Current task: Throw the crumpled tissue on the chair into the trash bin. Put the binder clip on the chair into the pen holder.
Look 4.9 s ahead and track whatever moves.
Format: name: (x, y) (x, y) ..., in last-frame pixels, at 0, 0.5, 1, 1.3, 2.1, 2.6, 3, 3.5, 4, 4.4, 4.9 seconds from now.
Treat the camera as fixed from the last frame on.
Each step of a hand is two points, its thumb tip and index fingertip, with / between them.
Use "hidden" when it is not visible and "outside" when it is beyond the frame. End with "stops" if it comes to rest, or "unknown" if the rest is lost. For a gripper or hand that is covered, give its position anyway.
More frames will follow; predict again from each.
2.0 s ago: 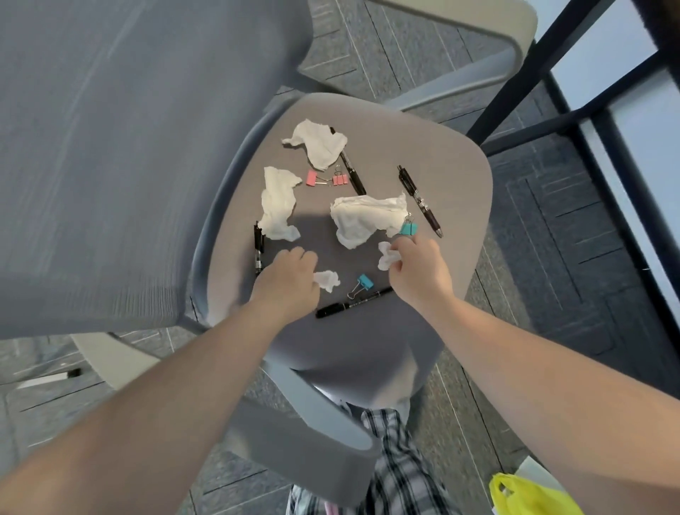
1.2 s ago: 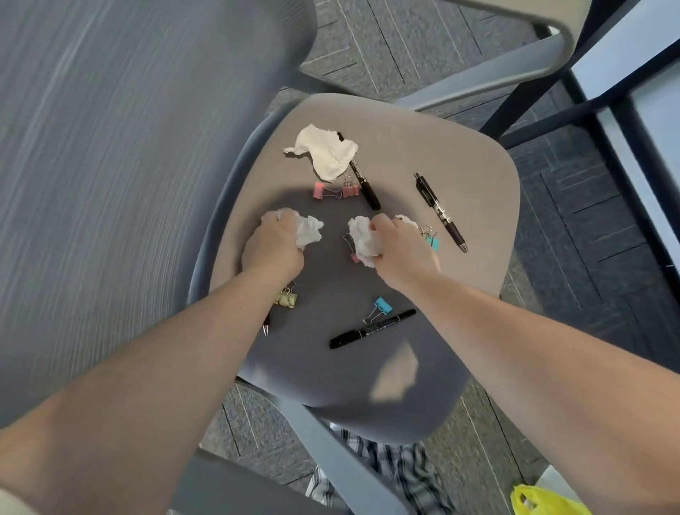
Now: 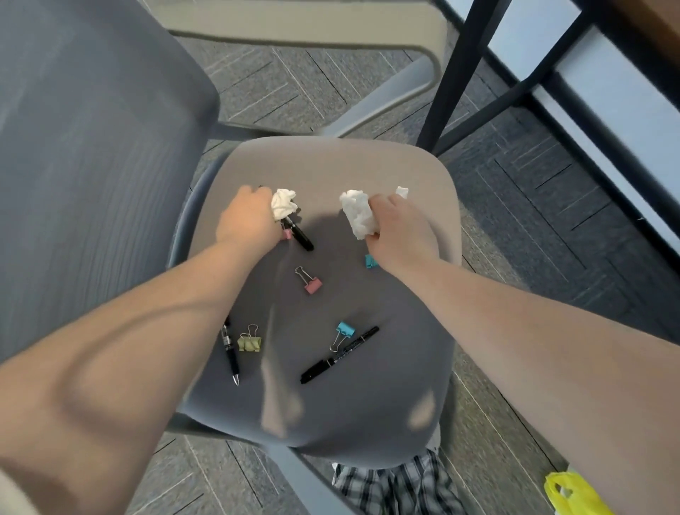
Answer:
large crumpled white tissue: (358, 213) (432, 246) (665, 487) outside outside outside outside hidden hidden hidden hidden
crumpled white tissue: (283, 203) (366, 236) (605, 436) outside outside outside outside hidden hidden hidden hidden
left hand: (270, 220)/(265, 207) (351, 252)/(339, 239) (589, 443)/(578, 415) outside outside outside outside outside (625, 500)/(634, 433) (420, 385)/(419, 327) (272, 342)/(273, 311)
right hand: (376, 226)/(373, 210) (452, 266)/(449, 244) (675, 514)/(670, 496) outside outside outside outside outside outside (484, 391)/(492, 333) (375, 284)/(364, 249)

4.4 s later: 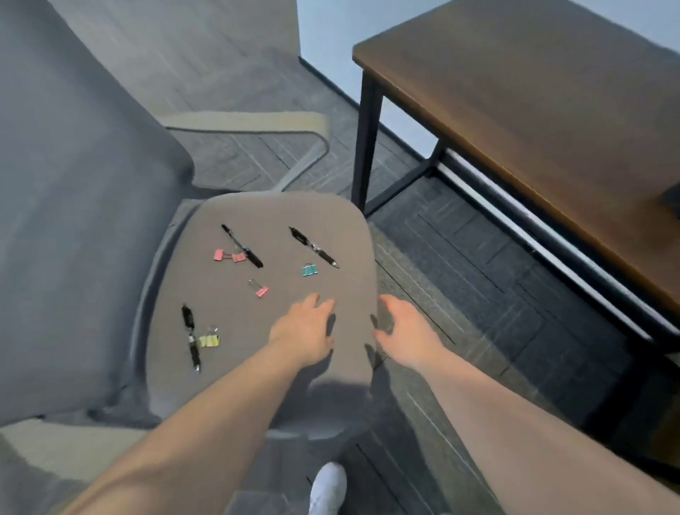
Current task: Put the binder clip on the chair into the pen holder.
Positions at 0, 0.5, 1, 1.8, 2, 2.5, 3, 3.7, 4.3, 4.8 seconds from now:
teal binder clip: (309, 270) (304, 277) (299, 285) hidden hidden hidden hidden hidden hidden hidden
blue binder clip: (286, 322) (286, 322) (286, 322) (285, 316) (285, 309) hidden hidden (256, 249) (420, 169) outside
pink binder clip: (219, 255) (219, 255) (219, 255) (219, 255) (219, 255) (218, 255) (221, 260) (224, 271) (350, 186) outside
pink binder clip: (239, 257) (239, 257) (239, 257) (239, 257) (239, 257) (239, 257) (238, 256) (248, 253) (402, 170) outside
left hand: (332, 336)/(332, 299) (227, 333)/(229, 313) (218, 345)/(220, 331) (263, 289)/(257, 275) (265, 293)/(258, 292) (227, 270)/(213, 252) (219, 260)/(221, 256) (224, 266)/(218, 270) (358, 177)/(351, 174) outside
right hand: (374, 331)/(379, 296) (306, 282)/(298, 259) (299, 290)/(301, 282) (286, 317)/(275, 314) (287, 309)/(284, 304) (261, 263)/(252, 254) (236, 255)/(237, 251) (248, 249)/(252, 253) (401, 162)/(408, 172) outside

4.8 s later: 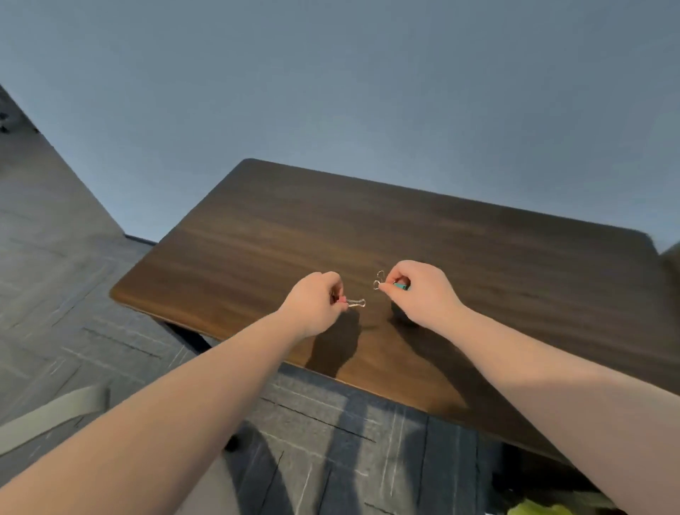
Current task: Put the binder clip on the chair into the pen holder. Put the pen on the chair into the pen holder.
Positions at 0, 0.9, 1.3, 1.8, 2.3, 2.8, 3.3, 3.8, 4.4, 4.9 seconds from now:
black click pen: (144, 501) (144, 501) (144, 501) (144, 501) (144, 501) (144, 501) (144, 501) (144, 501) (144, 501) (119, 498)
black marker pen: outside outside outside outside outside outside outside outside outside (138, 510)
left hand: (345, 303)/(339, 301) (421, 275)/(418, 274) (425, 285)/(418, 269) (423, 287)/(417, 267) (342, 336)/(328, 299) outside/(103, 486) outside outside outside outside
right hand: (381, 281)/(385, 282) (433, 269)/(437, 274) (427, 275)/(432, 276) (431, 277)/(429, 262) (369, 312)/(366, 282) (175, 494)/(167, 445) outside outside outside outside/(116, 506)

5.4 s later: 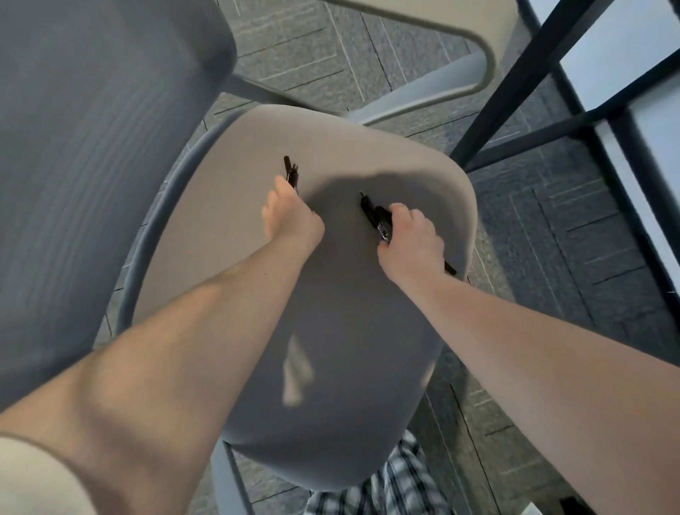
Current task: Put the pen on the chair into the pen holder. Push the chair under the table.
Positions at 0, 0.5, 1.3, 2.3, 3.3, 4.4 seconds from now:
black click pen: (293, 178) (315, 192) outside hidden hidden hidden
black click pen: (375, 218) (395, 226) outside hidden hidden hidden
black marker pen: (398, 230) (408, 234) outside hidden hidden hidden
black marker pen: (289, 171) (326, 187) outside hidden hidden hidden
left hand: (304, 213)/(280, 183) (312, 221)/(314, 212) outside unknown
right hand: (388, 239)/(392, 210) (412, 252)/(414, 242) outside unknown

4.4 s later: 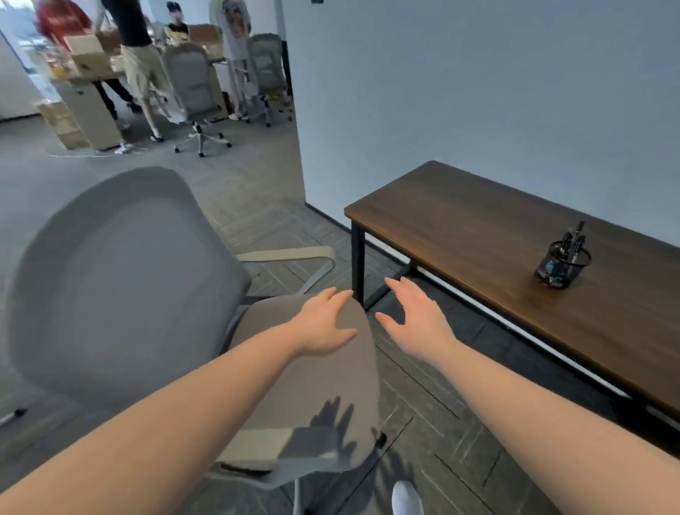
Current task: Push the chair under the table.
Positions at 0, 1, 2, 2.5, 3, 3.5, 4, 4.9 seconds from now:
gray office chair: (282, 377) (282, 377) (257, 352) (241, 359) (243, 370) (302, 393) (345, 391) (377, 382)
left hand: (358, 329)/(348, 287) outside (81, 224)/(105, 171) (103, 218)/(126, 188) (118, 258)/(150, 228) (207, 318)/(249, 292) (312, 311)/(341, 288) (401, 306)/(435, 274)
right hand: (376, 310)/(387, 274) (21, 294)/(45, 248) (38, 248)/(58, 189) (52, 252)/(67, 191) (89, 301)/(74, 232) (276, 389)/(254, 302) (367, 373)/(380, 305) (458, 367)/(487, 293)

